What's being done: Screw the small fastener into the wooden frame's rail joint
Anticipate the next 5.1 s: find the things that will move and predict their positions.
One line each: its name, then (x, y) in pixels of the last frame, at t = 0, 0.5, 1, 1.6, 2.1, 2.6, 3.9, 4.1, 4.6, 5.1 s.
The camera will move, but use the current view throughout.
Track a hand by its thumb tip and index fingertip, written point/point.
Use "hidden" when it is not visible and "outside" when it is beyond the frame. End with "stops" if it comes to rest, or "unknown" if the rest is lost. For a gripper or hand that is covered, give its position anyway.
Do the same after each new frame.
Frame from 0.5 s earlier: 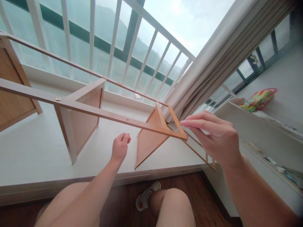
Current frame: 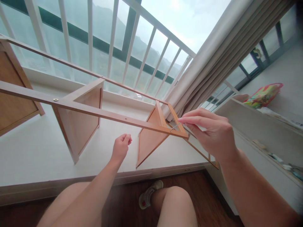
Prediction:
small metal hex key: (175, 126) (176, 126) (175, 126) (179, 126) (174, 125) (175, 126) (175, 127) (182, 123) (174, 127) (173, 127)
right hand: (186, 124)/(179, 122) (184, 123)/(179, 121) (177, 116)/(184, 124) (189, 119)/(180, 121) (186, 121)/(177, 121) (186, 123)/(177, 124) (176, 115)/(186, 126) (183, 117)/(181, 121) (181, 123)/(174, 123) (180, 122)/(174, 123)

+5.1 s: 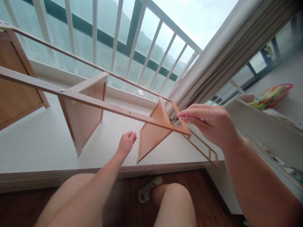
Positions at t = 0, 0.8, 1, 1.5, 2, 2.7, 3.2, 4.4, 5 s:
right hand: (185, 118)/(179, 119) (188, 122)/(180, 122) (188, 121)/(179, 120) (179, 114)/(196, 126) (187, 117)/(181, 118) (187, 119)/(176, 118) (186, 118)/(176, 117) (186, 120)/(181, 121) (183, 119)/(177, 120)

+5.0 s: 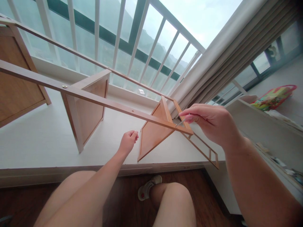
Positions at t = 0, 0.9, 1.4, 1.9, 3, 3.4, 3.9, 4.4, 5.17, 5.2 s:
small metal hex key: (180, 123) (180, 122) (180, 121) hidden (186, 121) (180, 120) (179, 123) (181, 121) (187, 120) (187, 120)

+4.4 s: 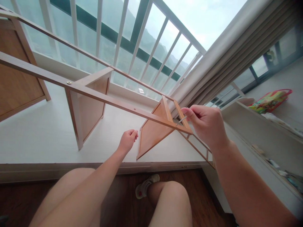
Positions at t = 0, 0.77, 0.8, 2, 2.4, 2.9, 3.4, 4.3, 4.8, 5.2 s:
small metal hex key: (182, 120) (188, 119) (188, 119) (188, 116) (187, 118) (186, 118) (183, 118) (186, 118) (186, 118) (183, 119)
right hand: (183, 111)/(189, 123) (185, 118)/(179, 120) (185, 119)/(179, 120) (186, 114)/(180, 116) (185, 118)/(179, 119) (184, 118)/(179, 120) (180, 117)/(180, 120) (185, 118)/(178, 120) (183, 119)/(179, 121) (179, 118)/(181, 120)

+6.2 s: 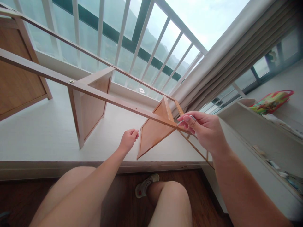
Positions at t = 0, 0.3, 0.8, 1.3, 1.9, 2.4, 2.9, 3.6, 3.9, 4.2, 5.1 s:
right hand: (185, 118)/(180, 119) (185, 118)/(180, 120) (181, 118)/(181, 120) (183, 115)/(182, 119) (184, 118)/(181, 119) (183, 117)/(182, 118) (183, 117)/(181, 118) (184, 117)/(178, 118) (184, 116)/(177, 119) (184, 118)/(183, 107) (194, 118)/(184, 115)

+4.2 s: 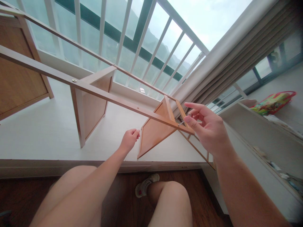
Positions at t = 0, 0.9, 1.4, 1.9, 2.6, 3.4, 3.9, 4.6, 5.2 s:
small metal hex key: (184, 120) (183, 121) (184, 121) (186, 120) (183, 121) (187, 119) (185, 122) (190, 118) (189, 119)
right hand: (186, 118)/(185, 107) (195, 118)/(186, 115) (196, 117)/(186, 120) (196, 118)/(185, 114) (188, 119)/(183, 116) (196, 120)/(184, 113) (188, 115)/(185, 119) (189, 117)/(183, 116) (186, 119)/(181, 122)

